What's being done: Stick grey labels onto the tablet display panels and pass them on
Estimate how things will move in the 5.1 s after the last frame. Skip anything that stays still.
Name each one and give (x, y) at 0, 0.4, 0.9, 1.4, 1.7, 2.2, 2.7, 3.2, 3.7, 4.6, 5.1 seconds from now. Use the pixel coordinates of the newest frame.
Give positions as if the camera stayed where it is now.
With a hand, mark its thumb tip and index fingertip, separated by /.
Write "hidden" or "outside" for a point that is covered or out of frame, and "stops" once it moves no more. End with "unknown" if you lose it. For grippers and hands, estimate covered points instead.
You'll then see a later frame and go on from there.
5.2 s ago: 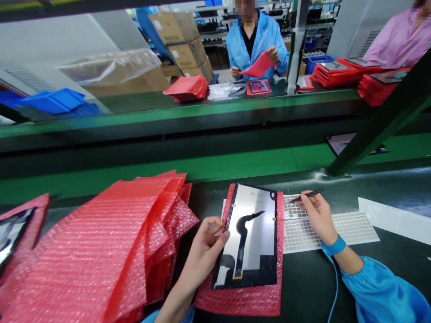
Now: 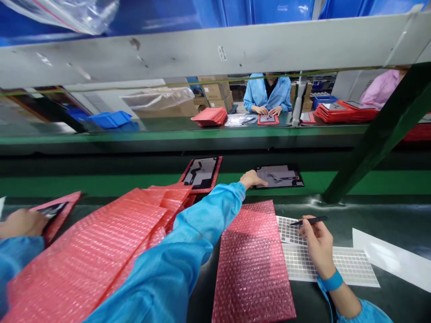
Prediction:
tablet display panel with flex cable: (279, 177) (275, 176) (264, 200) (254, 245) stops
black tweezers: (308, 221) (306, 221) (312, 219) (302, 220) (301, 220) (303, 219) (302, 222) (300, 220) (297, 219) (289, 219) (290, 219)
left hand: (264, 179)/(259, 180) (261, 169)/(258, 171) (236, 166)/(238, 176) (244, 204)/(239, 203) (273, 252)/(271, 232) (290, 285)/(285, 249) (293, 270)/(287, 239) (293, 269)/(287, 240) (276, 260)/(273, 246) (277, 259)/(274, 239) (283, 261)/(274, 233)
right hand: (304, 220)/(302, 218) (305, 220)/(303, 218) (311, 216)/(309, 214) (298, 219)/(299, 217) (298, 219)/(299, 217) (297, 219)/(298, 218) (297, 224)/(297, 222) (295, 220)/(296, 220) (293, 217)/(294, 218) (284, 217)/(286, 218) (284, 218)/(286, 219)

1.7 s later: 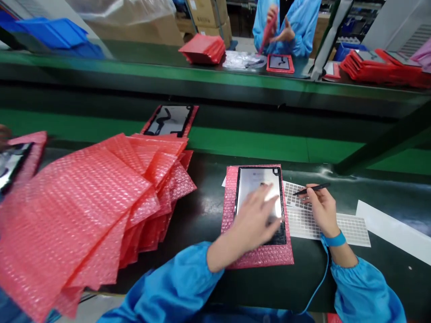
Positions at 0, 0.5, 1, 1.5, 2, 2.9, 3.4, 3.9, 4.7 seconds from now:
black tweezers: (310, 189) (313, 188) (311, 191) (310, 189) (307, 188) (299, 187) (299, 188) (304, 187) (318, 201)
left hand: (279, 216)/(278, 197) (291, 242)/(290, 213) (295, 230)/(292, 205) (294, 230)/(292, 205) (281, 222)/(278, 210) (281, 220)/(280, 203) (286, 223)/(280, 198) (285, 220)/(279, 198) (287, 224)/(279, 197)
right hand: (308, 188)/(306, 186) (308, 188)/(307, 187) (306, 192)/(304, 191) (305, 189)/(304, 189) (304, 186)/(303, 187) (294, 185)/(294, 186) (294, 186)/(294, 187) (301, 185)/(301, 186) (315, 200)/(313, 200)

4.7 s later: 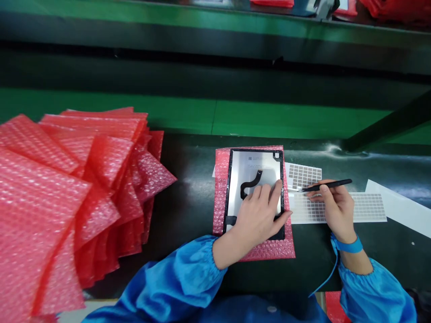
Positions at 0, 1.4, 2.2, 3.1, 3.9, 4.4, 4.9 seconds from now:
black tweezers: (325, 186) (323, 195) (320, 202) (322, 196) (253, 160) stops
left hand: (289, 211)/(279, 182) (294, 238)/(294, 214) (293, 238)/(293, 215) (297, 243)/(295, 216) (232, 192)/(231, 179) (232, 192)/(231, 179) (233, 191)/(233, 174)
right hand: (322, 185)/(319, 183) (312, 198)/(311, 193) (310, 207)/(307, 200) (316, 196)/(314, 194) (244, 156)/(251, 158) stops

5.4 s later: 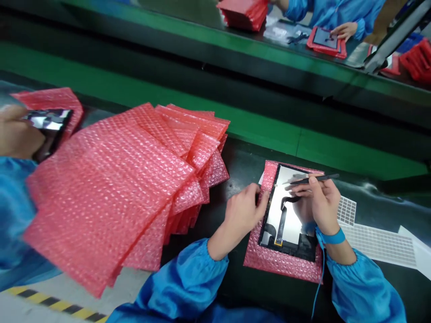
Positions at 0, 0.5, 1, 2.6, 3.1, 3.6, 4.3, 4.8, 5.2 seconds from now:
tablet display panel with flex cable: (291, 211) (295, 212) (309, 146) (349, 125) stops
pink bubble wrap bag: (286, 221) (291, 225) (307, 156) (350, 134) stops
tablet display panel with flex cable: hidden outside outside outside outside outside outside (400, 171) (378, 166)
black tweezers: (312, 180) (358, 208) (351, 206) hidden (351, 212) (357, 210) stops
half-used sheet of grey labels: (345, 210) (345, 210) (345, 210) (345, 210) (309, 194) (295, 188) (292, 186) stops
left hand: (264, 195)/(260, 194) (275, 200)/(268, 198) (299, 131)/(293, 128) unknown
right hand: (310, 176)/(308, 177) (358, 205)/(351, 201) (352, 207)/(341, 201) unknown

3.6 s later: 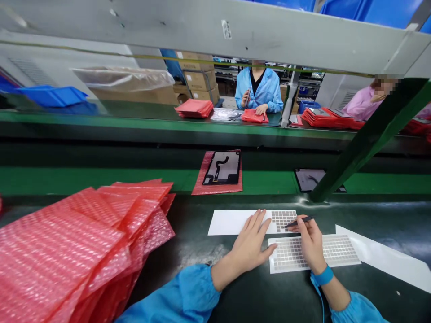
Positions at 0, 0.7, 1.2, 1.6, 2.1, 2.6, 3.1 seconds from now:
tablet display panel with flex cable: (318, 181) (318, 181) (305, 180) (297, 181) (279, 165) (248, 240) (242, 257)
half-used sheet of grey labels: (253, 223) (278, 220) stops
left hand: (275, 246)/(272, 220) (274, 231)/(272, 220) (283, 174)/(279, 171) (278, 167)/(275, 166) (259, 143)/(256, 144) (265, 195)/(263, 194) (264, 213)/(265, 212)
right hand: (299, 218)/(297, 218) (300, 220)/(296, 219) (298, 221)/(291, 221) (297, 221)/(290, 222) (300, 220)/(295, 220) (302, 218)/(299, 217) (291, 215)/(290, 213)

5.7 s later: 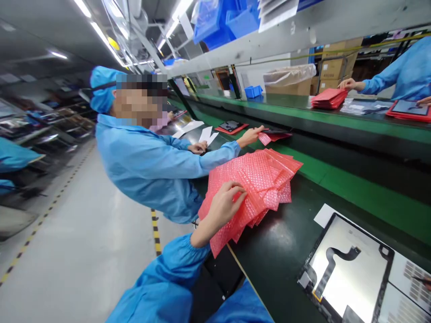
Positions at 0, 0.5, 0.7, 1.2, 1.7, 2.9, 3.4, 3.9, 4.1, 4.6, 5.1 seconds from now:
black tweezers: hidden hidden hidden outside outside outside (429, 303) outside (430, 303) outside outside
left hand: (244, 192)/(245, 193) (240, 171)/(243, 170) (259, 149)/(263, 149) (282, 179)/(272, 162) outside/(387, 307) (372, 322)/(373, 302) (369, 321)/(374, 299) (370, 321)/(375, 294) (372, 321)/(377, 292) (372, 321)/(377, 289) outside/(388, 316)

